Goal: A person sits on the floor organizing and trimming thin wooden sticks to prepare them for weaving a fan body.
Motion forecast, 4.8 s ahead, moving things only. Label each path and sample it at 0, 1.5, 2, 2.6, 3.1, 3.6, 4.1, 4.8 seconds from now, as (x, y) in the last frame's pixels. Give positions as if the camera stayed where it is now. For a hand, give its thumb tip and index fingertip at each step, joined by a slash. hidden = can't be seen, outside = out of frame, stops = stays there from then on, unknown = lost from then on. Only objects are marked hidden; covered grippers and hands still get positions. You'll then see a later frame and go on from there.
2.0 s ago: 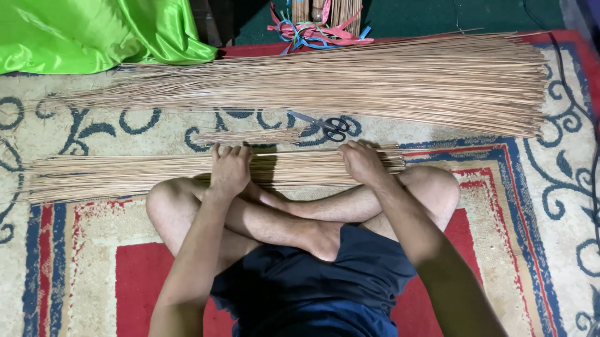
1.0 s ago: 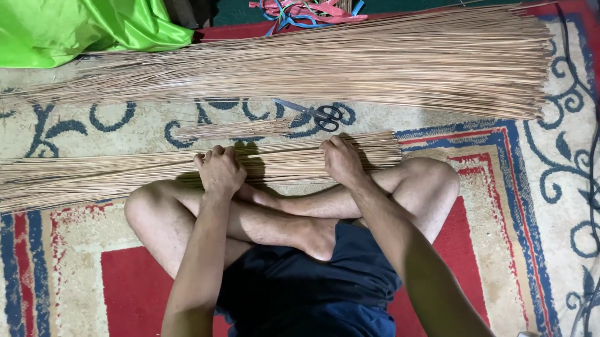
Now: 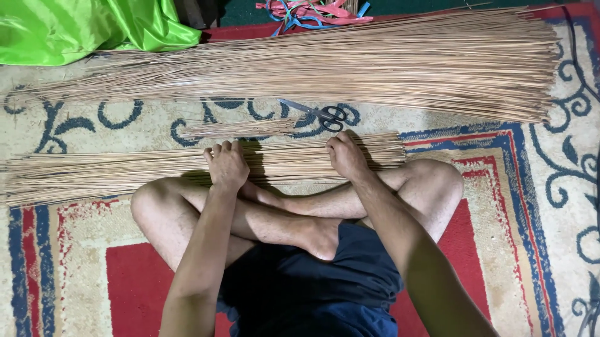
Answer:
thin wooden stick: hidden hidden hidden hidden hidden hidden (260, 103) (274, 125)
left hand: (238, 154)/(236, 151) (268, 164)/(263, 149) (267, 163)/(262, 148) (225, 141)/(221, 135) (228, 135)/(226, 131) (231, 133)/(230, 129) stops
right hand: (330, 150)/(329, 147) (372, 129)/(397, 136) (359, 129)/(387, 125) (280, 141)/(282, 131) (277, 113)/(278, 104) (277, 109)/(276, 103) (283, 107)/(281, 101) (318, 128)/(317, 126)

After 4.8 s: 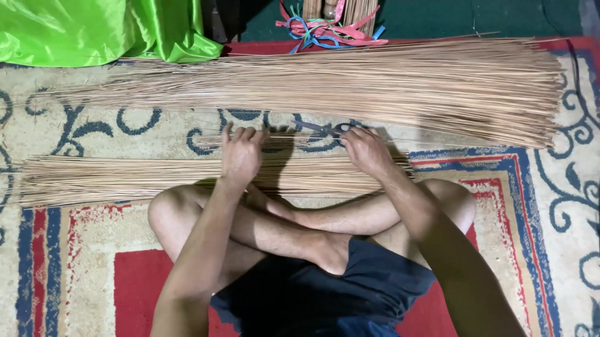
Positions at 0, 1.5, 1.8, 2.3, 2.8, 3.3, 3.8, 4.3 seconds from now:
thin wooden stick: (305, 137) (331, 148) (338, 155) (338, 156) (338, 154) (305, 138) (310, 143) (309, 140)
left hand: (261, 140)/(262, 135) (285, 153)/(289, 151) (308, 162)/(312, 160) (299, 168)/(308, 159) (303, 162)/(306, 156) (289, 141)/(292, 145) (299, 150)/(301, 150) (295, 147)/(297, 145)
right hand: (346, 142)/(345, 140) (380, 155)/(375, 154) (399, 163)/(394, 160) (397, 160)/(392, 157) (399, 161)/(396, 156) (416, 124)/(418, 119) (411, 131)/(428, 124) (419, 132)/(426, 127)

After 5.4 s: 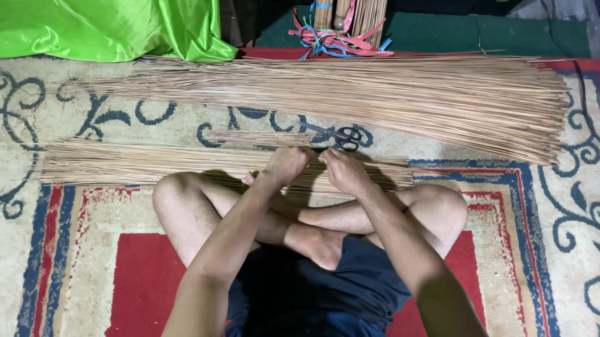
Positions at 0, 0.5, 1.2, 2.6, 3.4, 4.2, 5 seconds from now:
black-handled scissors: (334, 134) (334, 134) (334, 134) (334, 134) (334, 134) (332, 141) (310, 125)
thin wooden stick: (317, 157) (319, 151) (338, 153) (373, 170) (367, 175) (385, 177) (271, 146)
left hand: (308, 163)/(307, 161) (265, 151)/(265, 158) (279, 154)/(276, 149) (274, 164)/(283, 156) (260, 142)/(264, 133) (266, 149)/(271, 144) (268, 147)/(263, 144)
right hand: (328, 162)/(327, 163) (371, 156)/(368, 157) (351, 159)/(349, 159) (300, 161)/(297, 161) (304, 160)/(304, 167) (343, 150)/(346, 140) (315, 147)/(326, 137)

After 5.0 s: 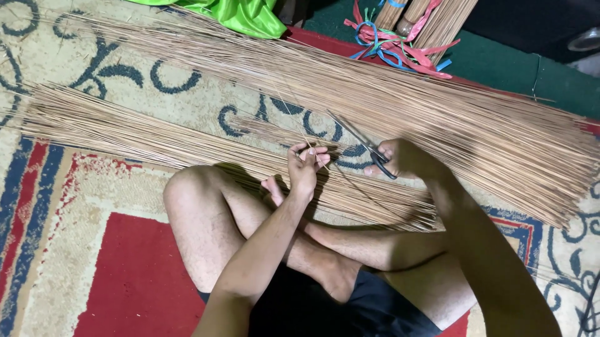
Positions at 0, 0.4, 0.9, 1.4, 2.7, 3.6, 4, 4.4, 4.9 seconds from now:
black-handled scissors: (367, 146) (367, 143) (353, 141) (347, 140) (344, 141) (332, 142) (325, 142) (330, 127) (374, 153)
thin wooden stick: (311, 150) (313, 145) (321, 146) (323, 149) (325, 155) (320, 158) (317, 159) stops
left hand: (308, 150)/(302, 144) (313, 150)/(308, 144) (321, 152)/(316, 145) (322, 155)/(318, 148) (323, 157)/(319, 152) (317, 158)/(316, 152) (313, 160)/(314, 154) stops
right hand: (369, 175)/(381, 165) (372, 156)/(388, 153) (370, 144)/(378, 148) (366, 142)/(368, 145) (364, 142)/(365, 146) (351, 144)/(357, 142) (334, 160)/(348, 137) (349, 144)/(355, 134) (385, 171)/(389, 164)

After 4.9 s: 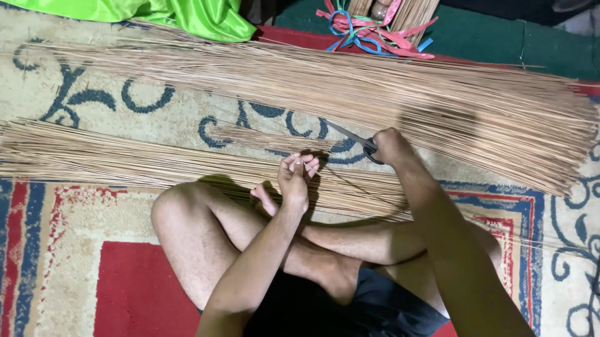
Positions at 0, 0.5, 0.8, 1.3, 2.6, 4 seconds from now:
thin wooden stick: (300, 161) (404, 206) (408, 200) (427, 212) (328, 175) hidden
left hand: (296, 160)/(297, 155) (277, 148)/(277, 143) (239, 134)/(238, 131) (324, 182)/(327, 169) (291, 181)/(295, 171) (289, 170)/(296, 162)
right hand: (374, 158)/(377, 151) (358, 188)/(353, 194) (375, 194)/(368, 198) (355, 194)/(346, 191) (372, 187)/(370, 184) (371, 178)/(369, 173)

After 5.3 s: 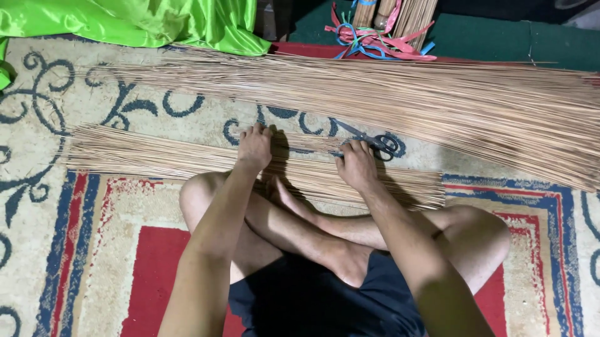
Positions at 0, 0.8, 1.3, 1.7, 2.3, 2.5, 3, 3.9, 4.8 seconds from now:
thin wooden stick: hidden hidden hidden hidden (329, 120) (332, 121) (339, 149) (341, 160) (327, 160)
left hand: (265, 148)/(267, 136) (266, 150)/(270, 135) (272, 146)/(279, 131) (286, 139)/(292, 127) (297, 138)/(303, 129) (305, 135)/(309, 124) (319, 149)/(321, 148) (300, 158)/(301, 155) (295, 160)/(297, 155)
right hand: (338, 160)/(341, 152) (304, 144)/(303, 134) (350, 140)/(353, 139) (344, 129)/(346, 125) (349, 128)/(350, 125) (349, 129)/(349, 127) (356, 155)/(354, 150) (375, 168)/(373, 165) (380, 172)/(377, 169)

